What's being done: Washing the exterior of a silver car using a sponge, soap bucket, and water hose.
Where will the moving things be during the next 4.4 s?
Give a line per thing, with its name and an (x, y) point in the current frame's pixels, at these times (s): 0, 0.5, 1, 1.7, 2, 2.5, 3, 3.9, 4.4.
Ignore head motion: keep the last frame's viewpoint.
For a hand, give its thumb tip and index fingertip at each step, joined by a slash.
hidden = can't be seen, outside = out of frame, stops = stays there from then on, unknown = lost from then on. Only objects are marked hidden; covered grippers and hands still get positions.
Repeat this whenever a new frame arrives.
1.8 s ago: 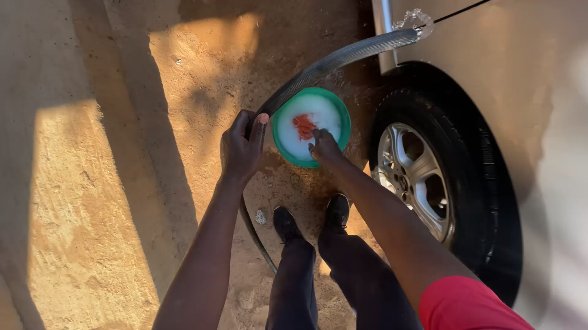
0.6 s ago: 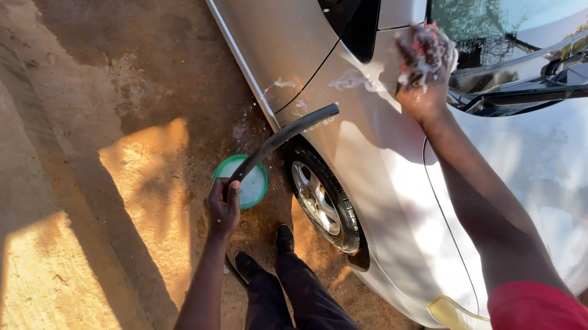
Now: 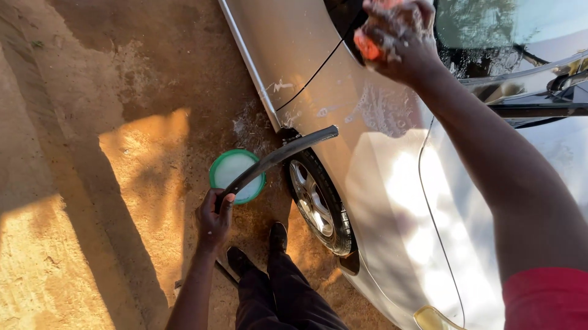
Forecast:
black water hose: (241, 182) (230, 182) (220, 189) (243, 171) (246, 181) (259, 179) (313, 184) (322, 188) (331, 209)
orange mesh sponge: (379, 32) (343, 58) (317, 75) (348, 183) (417, 129) (380, 131) (422, 164) (363, 224) (351, 226)
left hand: (232, 196)/(229, 197) (226, 194)/(222, 196) (214, 201)/(210, 207) (234, 188)/(228, 193) (236, 198)/(232, 198) (249, 196)/(244, 198) (316, 198)/(291, 193) (331, 202)/(301, 202) (342, 221)/(312, 219)
right hand: (368, 68)/(358, 47) (334, 77)/(332, 44) (309, 94)/(305, 72) (349, 196)/(349, 173) (406, 135)/(420, 113) (368, 142)/(378, 117) (410, 166)/(421, 153) (360, 237)/(360, 231) (365, 222)/(353, 210)

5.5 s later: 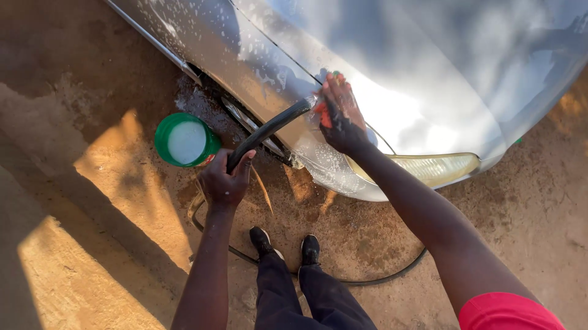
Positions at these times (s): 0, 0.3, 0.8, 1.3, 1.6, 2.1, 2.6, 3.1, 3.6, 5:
black water hose: (243, 149) (249, 149) (236, 136) (178, 136) (200, 151) (254, 191) (294, 243) (287, 255) (309, 270) (328, 271)
orange mesh sponge: (328, 99) (397, 120) (361, 110) outside (276, 109) (363, 136) (342, 170) (391, 206) (433, 209) (435, 231)
left hand: (253, 152)/(238, 163) (259, 153)/(243, 164) (243, 142)/(232, 157) (183, 142)/(183, 157) (205, 156)/(197, 169) (259, 200)/(245, 209) (304, 252)/(284, 258) (295, 263)/(278, 274) (317, 279)/(299, 289) (338, 279)/(317, 284)
right hand: (326, 115)/(329, 84) (379, 121)/(406, 100) (351, 110)/(381, 92) (210, 4)/outside (270, 127)/(264, 107) (361, 140)/(364, 122) (337, 183)/(334, 171) (388, 201)/(394, 189) (462, 207)/(473, 199) (436, 231)/(454, 226)

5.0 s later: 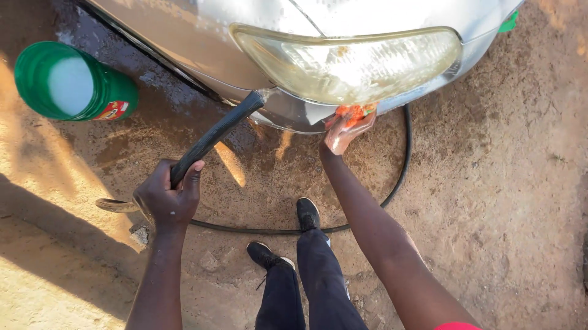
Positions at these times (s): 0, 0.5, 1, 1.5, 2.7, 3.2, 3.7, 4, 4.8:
black water hose: (193, 156) (141, 169) (41, 196) (29, 161) (31, 159) outside (41, 107) (74, 114) (69, 108)
orange mesh sponge: (354, 113) (272, 124) (195, 125) (155, 102) (135, 96) (190, 3) (229, 1) (243, 91) (228, 60)
left hand: (204, 163)/(185, 176) (154, 168)/(143, 182) (50, 195)/(56, 216) (35, 160)/(32, 179) (27, 166)/(33, 174) outside (49, 110)/(40, 120) (80, 115)/(73, 126) (78, 112)/(72, 122)
right hand: (352, 109)/(376, 104) (269, 113)/(275, 98) (188, 111)/(190, 107) (163, 108)/(146, 97) (132, 98)/(136, 85) (204, 35)/(177, 10) (235, 8)/outside (229, 75)/(234, 75) (231, 82)/(201, 73)

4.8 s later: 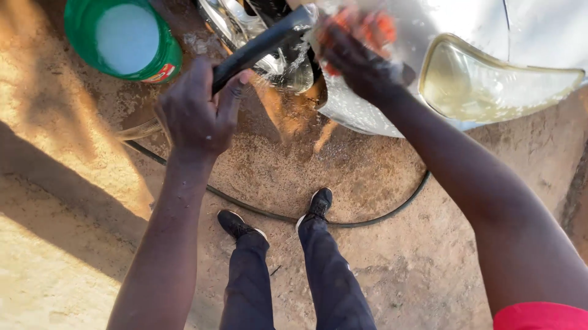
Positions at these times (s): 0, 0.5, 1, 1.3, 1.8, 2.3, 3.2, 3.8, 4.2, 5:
black water hose: (231, 66) (230, 93) (280, 121) (280, 119) (278, 100) (260, 91) (203, 38) (244, 76) (269, 92) (338, 135)
orange mesh sponge: (358, 35) (433, 119) (446, 124) (451, 127) (557, 92) outside outside outside outside (457, 62)
left hand: (249, 75)/(222, 83) (246, 109)/(220, 111) (291, 135)/(267, 134) (291, 126)/(268, 126) (289, 113)/(264, 119) (271, 98)/(249, 101) (212, 44)/(207, 73) (263, 90)/(250, 119) (280, 106)/(261, 130) (352, 149)/(334, 165)
right hand: (345, 60)/(326, 45) (408, 117)/(435, 109) (428, 133)/(417, 114) (452, 120)/(434, 118) (556, 93)/(552, 98) outside outside outside (459, 13)/outside (441, 54)/(461, 43)

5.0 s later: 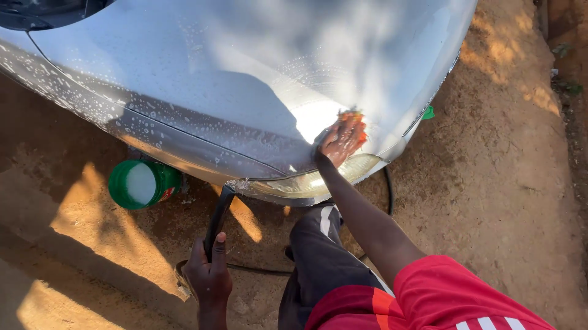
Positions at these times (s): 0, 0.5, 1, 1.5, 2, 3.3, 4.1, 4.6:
black water hose: (214, 226) (241, 222) (301, 210) (238, 155) (245, 159) (209, 165) (252, 179) (248, 214)
orange mesh sponge: (349, 128) (353, 95) (360, 15) (331, 36) (289, 70) (406, 52) (343, 111) (372, 93)
left hand: (220, 235)/(221, 244) (248, 226)/(250, 244) (313, 216)/(313, 228) (251, 156)/(246, 189) (254, 162)/(236, 181) (213, 172)/(209, 190) (261, 186)/(253, 202) (257, 216)/(243, 222)
right hand: (334, 127)/(347, 115) (345, 102)/(347, 83) (370, 22)/(371, 1) (350, 50)/(343, 31) (308, 91)/(293, 76) (396, 49)/(412, 35) (357, 122)/(351, 104) (368, 103)/(370, 85)

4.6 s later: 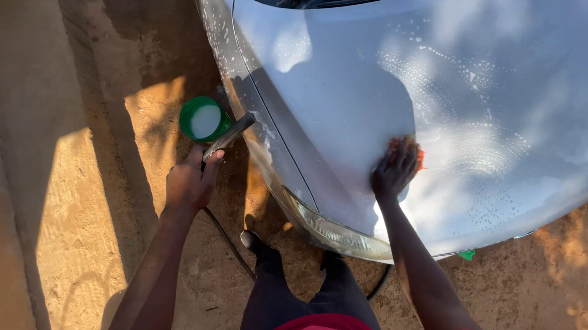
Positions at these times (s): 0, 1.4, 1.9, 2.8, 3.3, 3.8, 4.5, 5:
black water hose: (215, 148) (196, 83) (203, 82) (190, 59) (189, 27) (188, 4) outside outside
orange mesh sponge: (406, 155) (214, 119) stops
left hand: (218, 153)/(208, 153) (192, 89)/(191, 97) (189, 94)/(196, 109) (206, 51)/(217, 62) outside outside outside outside
right hand: (387, 151)/(400, 137) (210, 54)/(218, 49) (226, 35)/(246, 35) outside outside outside outside outside

